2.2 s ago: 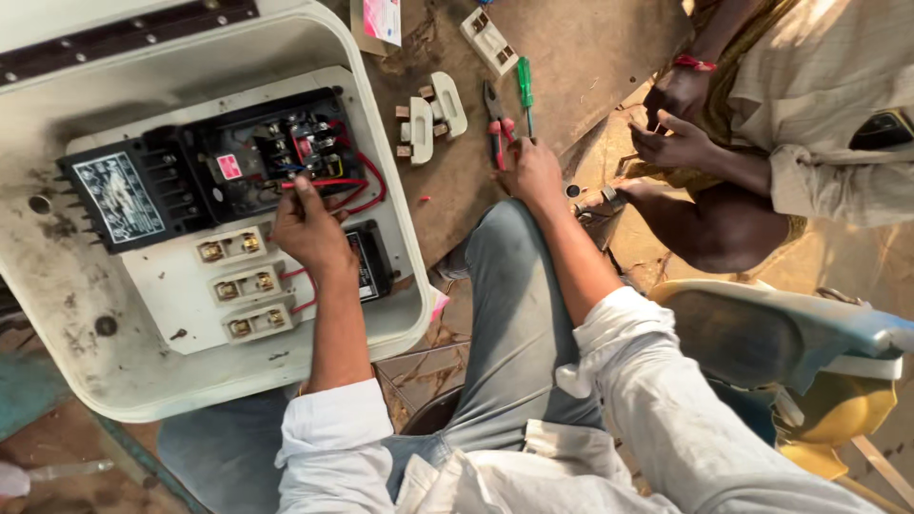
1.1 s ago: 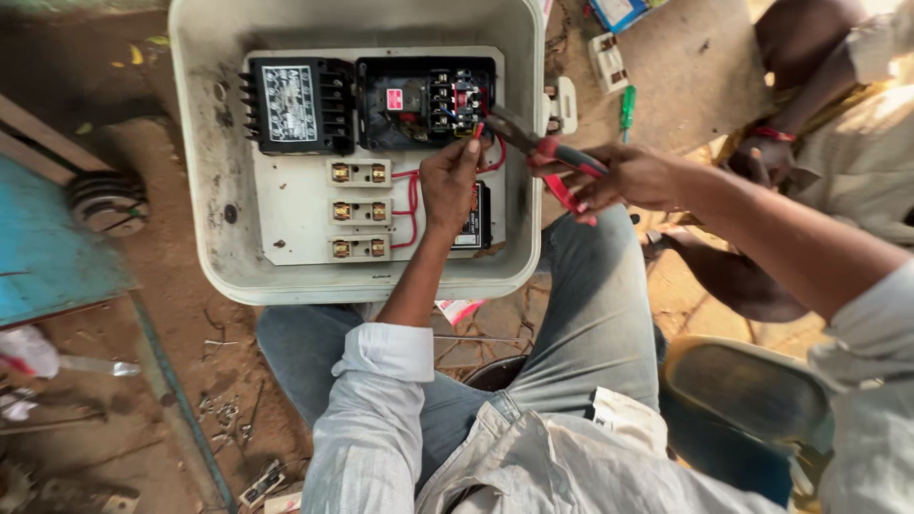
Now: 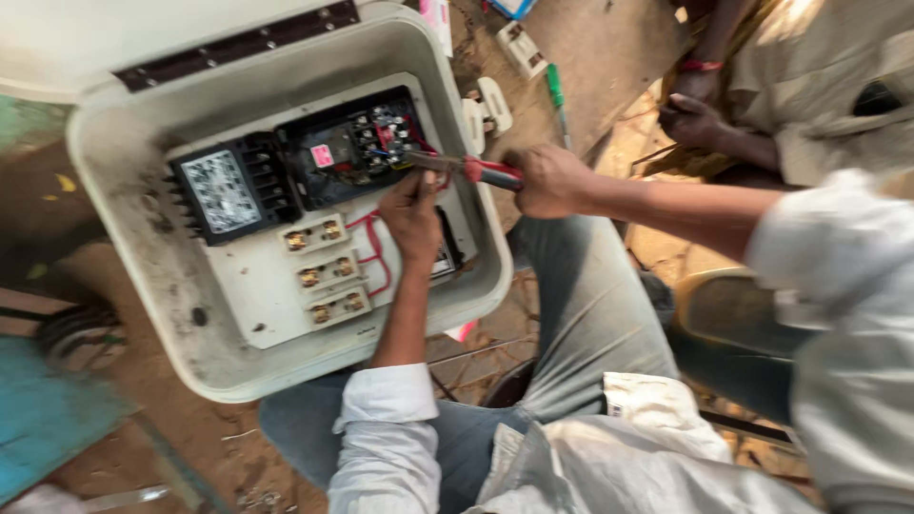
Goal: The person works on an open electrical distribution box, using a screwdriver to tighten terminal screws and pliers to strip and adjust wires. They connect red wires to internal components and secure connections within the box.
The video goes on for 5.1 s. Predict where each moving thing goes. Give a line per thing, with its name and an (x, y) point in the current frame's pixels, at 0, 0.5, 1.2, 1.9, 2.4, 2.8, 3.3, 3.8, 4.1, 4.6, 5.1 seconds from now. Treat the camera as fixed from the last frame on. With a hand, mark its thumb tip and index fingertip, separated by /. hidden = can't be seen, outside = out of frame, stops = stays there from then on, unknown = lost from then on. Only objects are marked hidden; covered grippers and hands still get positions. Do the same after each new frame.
red-handled pliers: (474, 170) (466, 153) (461, 147) (435, 176) (478, 161) (469, 155) (436, 149) (511, 85) (541, 92) (486, 157) (472, 157)
red wire: (441, 177) (429, 159) (435, 165) (408, 174) (443, 151) (422, 140) (429, 181) (426, 186) (438, 168) (436, 148) (433, 154)
left hand: (435, 169)/(441, 169) (422, 170)/(425, 160) (420, 160)/(422, 152) (418, 165)/(416, 164) (445, 155)/(444, 165) (437, 161)/(435, 156) (402, 165)/(405, 163) (398, 170)/(388, 182) (412, 157)/(421, 152) (441, 156)/(442, 152) (440, 153)/(443, 159)
right hand: (527, 188)/(515, 173) (514, 161)/(482, 133) (510, 166)/(489, 141) (487, 208)/(471, 193) (525, 210)/(498, 200) (506, 183)/(511, 187) (496, 162)/(467, 149) (509, 112)/(497, 102) (547, 138)/(531, 113) (535, 194)/(492, 183) (528, 193)/(497, 181)

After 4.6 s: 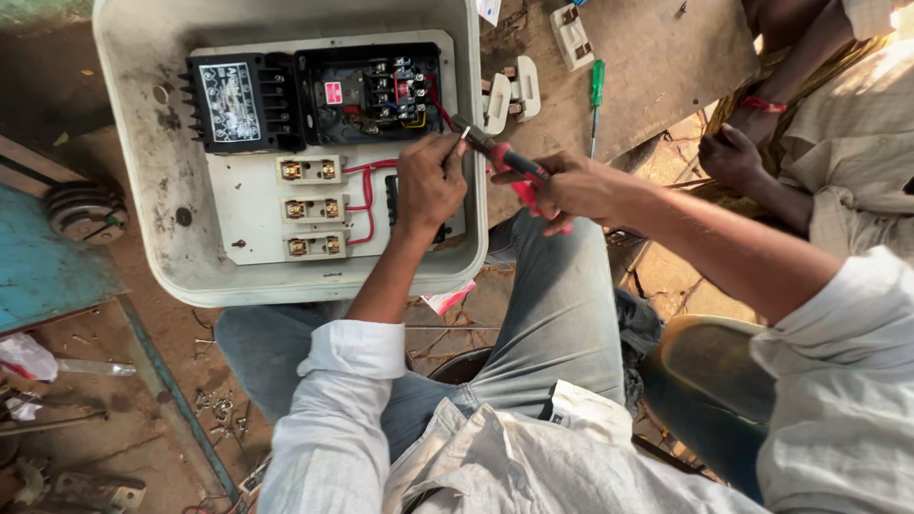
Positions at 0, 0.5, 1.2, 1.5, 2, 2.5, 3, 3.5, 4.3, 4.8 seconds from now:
red-handled pliers: (507, 158) (493, 154) (494, 163) (646, 65) (576, 134) (550, 121) stops
red wire: (456, 134) (452, 139) (446, 146) (448, 138) (454, 154) (460, 135) (446, 128) (451, 141) (443, 131) (463, 139)
left hand: (458, 145)/(462, 140) (458, 141)/(461, 147) (480, 147)/(440, 171) (465, 141)/(444, 161) (450, 119)/(458, 114) (450, 150)/(450, 137) (449, 161)/(454, 150) (442, 167)/(448, 156) (453, 167)/(456, 171) (450, 169)/(456, 174)
right hand: (546, 214)/(506, 187) (540, 210)/(513, 186) (523, 226)/(508, 200) (601, 145)/(600, 113) (575, 162)/(580, 152) (468, 135)/(475, 118) (457, 103)/(460, 96) (444, 105)/(441, 88) (473, 112)/(467, 110) (460, 106)/(462, 90)

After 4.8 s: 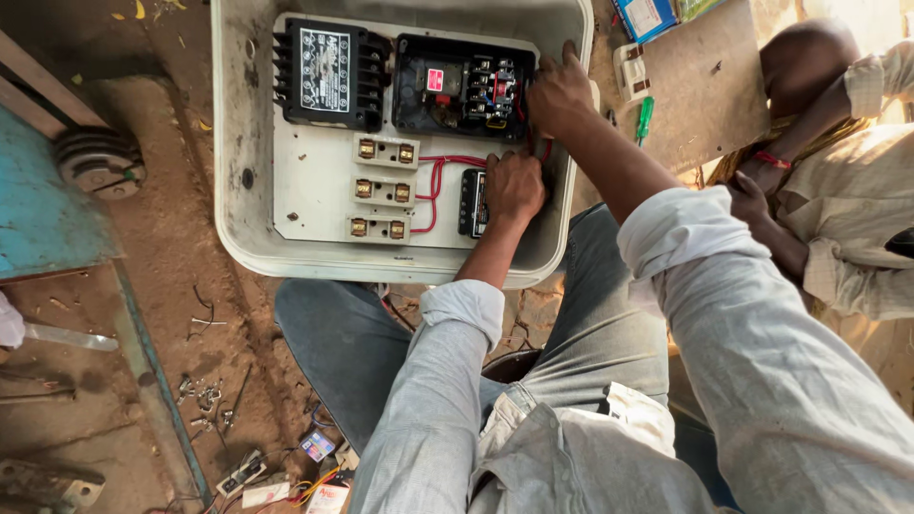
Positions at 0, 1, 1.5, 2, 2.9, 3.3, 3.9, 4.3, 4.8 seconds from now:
red wire: (543, 143) (528, 136) (526, 133) (527, 123) (531, 137) (532, 143) (537, 141) (533, 133) (530, 133)
left hand: (531, 167)/(532, 173) (523, 153)/(528, 163) (525, 151)/(527, 160) (525, 147)/(528, 157) (522, 143)/(523, 160) (534, 156)/(528, 172) (527, 156)/(530, 165) stops
right hand: (543, 113)/(546, 99) (551, 119)/(546, 109) (549, 118)/(545, 111) (523, 109)/(531, 91) (520, 110)/(524, 100) (517, 110)/(522, 94) (524, 106)/(524, 91) (516, 105)/(519, 92) (518, 101)/(518, 92)

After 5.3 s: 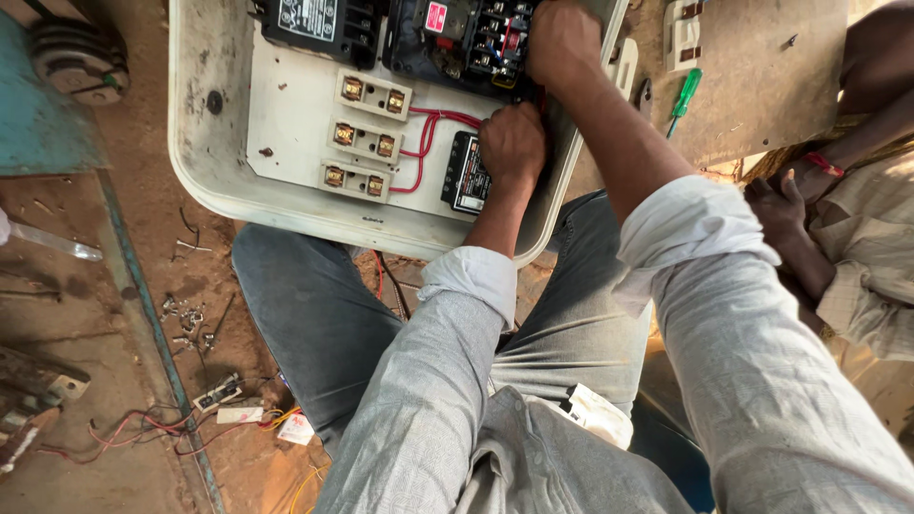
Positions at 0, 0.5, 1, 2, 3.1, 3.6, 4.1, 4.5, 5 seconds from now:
red wire: (541, 100) (537, 99) (561, 91) (612, 97) (593, 91) (555, 94) (557, 86) (555, 90) (628, 101)
left hand: (526, 109)/(527, 128) (544, 108)/(533, 131) (537, 114)/(533, 134) (537, 116)/(531, 138) (544, 122)/(540, 134) (533, 121)/(532, 135) (536, 113)/(534, 132) (527, 113)/(522, 143) (531, 124)/(535, 127)
right hand: (544, 50)/(548, 29) (535, 55)/(545, 37) (539, 43)/(543, 27) (555, 60)/(550, 51) (530, 68)/(548, 29) (530, 86)/(543, 64) (538, 64)/(553, 39) (530, 67)/(548, 44) (592, 56)/(595, 46)

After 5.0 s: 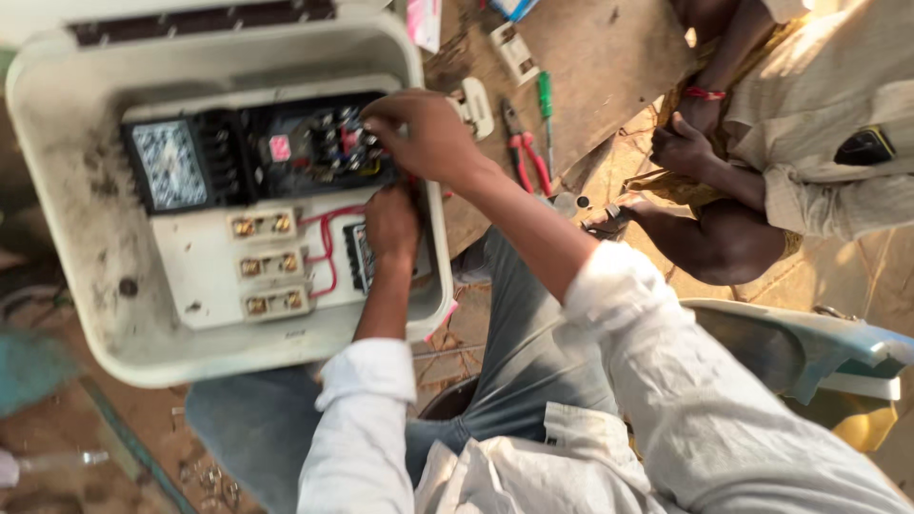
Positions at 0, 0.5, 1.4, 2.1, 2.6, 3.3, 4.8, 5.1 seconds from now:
green-handled screwdriver: (547, 114) (572, 81) (366, 121) (371, 128) (366, 128) (360, 127) (315, 271) (311, 260)
red wire: (410, 177) (444, 160) (444, 160) (444, 160) (444, 160) (444, 160) (406, 193) (402, 178)
left hand: (403, 197)/(410, 196) (371, 189)/(362, 187) (380, 136)/(380, 129) (379, 135)/(375, 130) (389, 150)/(378, 149) (383, 134)/(378, 134) (339, 279)/(335, 272) (330, 270)/(324, 266)
right hand: (410, 128)/(410, 118) (559, 94)/(573, 84) (385, 132)/(362, 80) (385, 131)/(353, 97) (332, 140)/(357, 157) (368, 141)/(347, 112) (378, 156)/(382, 145) (374, 145)/(381, 128)

